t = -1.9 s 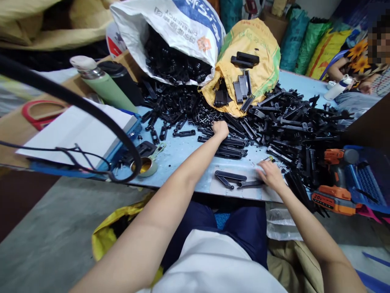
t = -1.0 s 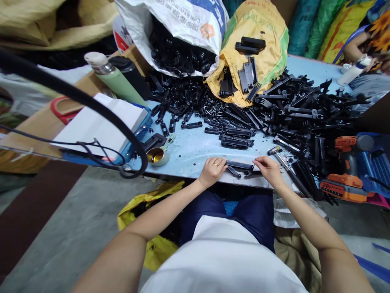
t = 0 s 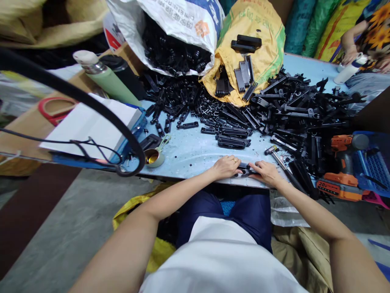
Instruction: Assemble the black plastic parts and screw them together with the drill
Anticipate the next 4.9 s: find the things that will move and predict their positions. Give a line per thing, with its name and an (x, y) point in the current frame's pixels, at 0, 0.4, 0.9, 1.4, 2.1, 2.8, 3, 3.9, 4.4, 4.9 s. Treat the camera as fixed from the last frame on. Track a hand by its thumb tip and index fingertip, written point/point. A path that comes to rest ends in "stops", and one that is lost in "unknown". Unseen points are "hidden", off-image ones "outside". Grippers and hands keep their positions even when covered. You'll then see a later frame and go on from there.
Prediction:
black plastic folding stand: (245, 169) (248, 172) (258, 245) (240, 156) (232, 147) stops
wide black plastic bar: hidden hidden hidden (298, 171) (251, 170) (250, 166) (255, 167) (244, 173) (232, 170) (228, 171)
short black plastic link: (188, 125) (188, 125) (188, 125) (188, 125) (189, 126) (237, 159) (240, 161) (234, 172) (228, 174) (222, 175)
long forked black plastic arm: hidden hidden hidden hidden hidden hidden hidden hidden (312, 152) (257, 175)
left hand: (243, 172)/(238, 163) (244, 167)/(235, 165) (235, 231)/(254, 217) (240, 159)/(243, 154) (194, 128)/(196, 122) (239, 160)/(243, 152) (239, 164)/(244, 156) (234, 172)/(233, 156) (246, 176)/(249, 162) (247, 165)/(249, 162)
right hand: (250, 175)/(248, 164) (251, 177)/(260, 171) (238, 231)/(235, 211) (300, 169)/(301, 171) (255, 166)/(250, 167) (248, 159)/(242, 150) (247, 167)/(242, 154) (277, 151)/(279, 144) (296, 146)/(300, 144) (254, 179)/(255, 173)

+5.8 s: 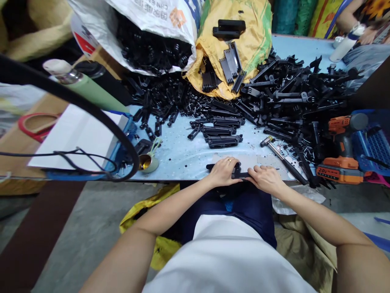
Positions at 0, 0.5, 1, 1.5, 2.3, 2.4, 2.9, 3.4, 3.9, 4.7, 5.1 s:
wide black plastic bar: (222, 168) (225, 166) (230, 164) (230, 164) (231, 165) (232, 164) (230, 165) (233, 179) (236, 190) (229, 170) (236, 200)
long forked black plastic arm: (247, 175) (249, 169) (253, 170) (253, 170) (253, 170) (253, 170) (255, 169) (251, 181) (249, 192) (253, 170) (254, 201)
left hand: (243, 180)/(239, 166) (243, 170)/(240, 157) (194, 128)/(197, 128) (206, 153)/(207, 151) (216, 168)/(220, 161) (218, 168)/(221, 161) (245, 175)/(243, 162) (243, 177)/(232, 176) (235, 177)/(231, 184) (231, 161)/(224, 167) (233, 188)/(228, 186)
right hand: (246, 177)/(250, 174) (248, 170)/(253, 167) (258, 143)/(258, 142) (289, 147)/(287, 145) (249, 160)/(248, 161) (246, 162)/(244, 164) (246, 172)/(243, 165) (253, 182)/(262, 178) (251, 180)/(253, 189) (234, 178)/(236, 167) (259, 201)/(262, 193)

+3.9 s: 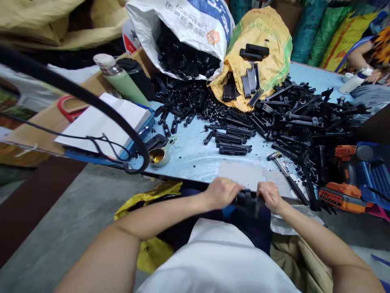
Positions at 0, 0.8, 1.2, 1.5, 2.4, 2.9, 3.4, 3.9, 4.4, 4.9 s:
wide black plastic bar: (243, 199) (235, 179) (245, 209) (259, 237) (230, 161) stops
long forked black plastic arm: (257, 203) (260, 183) (262, 213) (273, 246) hidden hidden hidden hidden hidden hidden
wide black plastic bar: hidden hidden hidden hidden (245, 121) (260, 172) (249, 174) (245, 170) (240, 174) (238, 173)
short black plastic link: (208, 138) (208, 138) (208, 138) (208, 138) (205, 134) (237, 173) (240, 169) (240, 169) (226, 170) hidden
left hand: (243, 186)/(236, 193) (238, 171)/(229, 176) (242, 197)/(234, 195) (234, 240)/(255, 223) (208, 136)/(205, 136) (238, 177)/(237, 173) (240, 171)/(244, 162) (239, 172)/(242, 159) (225, 170)/(224, 159) (236, 173)/(240, 170)
right hand: (258, 192)/(257, 201) (238, 188)/(242, 177) (266, 215)/(266, 207) (271, 235)/(242, 218) (238, 118)/(239, 111) (262, 175)/(265, 164) (249, 166)/(241, 157) (242, 173)/(241, 157) (233, 154)/(229, 145) (239, 121)/(239, 118)

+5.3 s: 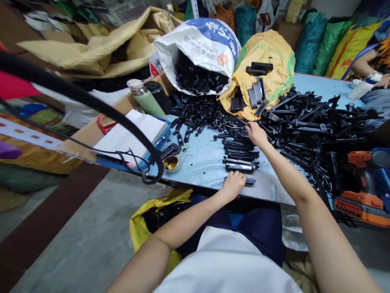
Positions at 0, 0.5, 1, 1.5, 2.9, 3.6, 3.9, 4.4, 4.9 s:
wide black plastic bar: (243, 181) (238, 182) (234, 183) (231, 185) (245, 185) stops
long forked black plastic arm: (247, 125) (264, 192) (260, 196) (257, 193) (268, 190) stops
left hand: (242, 180)/(246, 176) (256, 193)/(252, 181) (253, 206)/(249, 185) (249, 196)/(247, 184) (223, 130)/(221, 126) (233, 176)/(233, 179) (230, 172)/(230, 175) (232, 178)/(235, 175) (235, 181)/(238, 175)
right hand: (246, 128)/(247, 126) (261, 197)/(265, 194) (259, 200)/(262, 197) (257, 194)/(258, 193) (254, 132)/(250, 130) (265, 152)/(265, 154) (257, 137)/(254, 137) (256, 133)/(252, 129) (263, 180)/(262, 184)

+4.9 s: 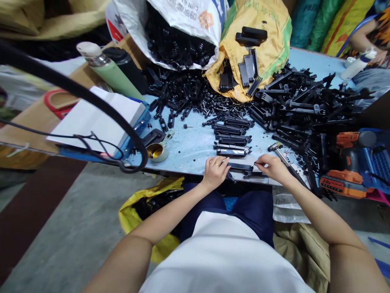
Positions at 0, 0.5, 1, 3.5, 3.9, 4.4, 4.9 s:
orange cordless drill: (349, 163) (349, 163) (349, 163) hidden (266, 95) (252, 101) (257, 115)
left hand: (229, 166)/(231, 160) (249, 180)/(249, 166) (250, 178)/(247, 168) (266, 141)/(256, 128) (266, 143)/(257, 128) (266, 142)/(257, 127) (262, 158)/(253, 141)
right hand: (256, 164)/(255, 168) (254, 169)/(249, 170) (254, 177)/(248, 169) unknown

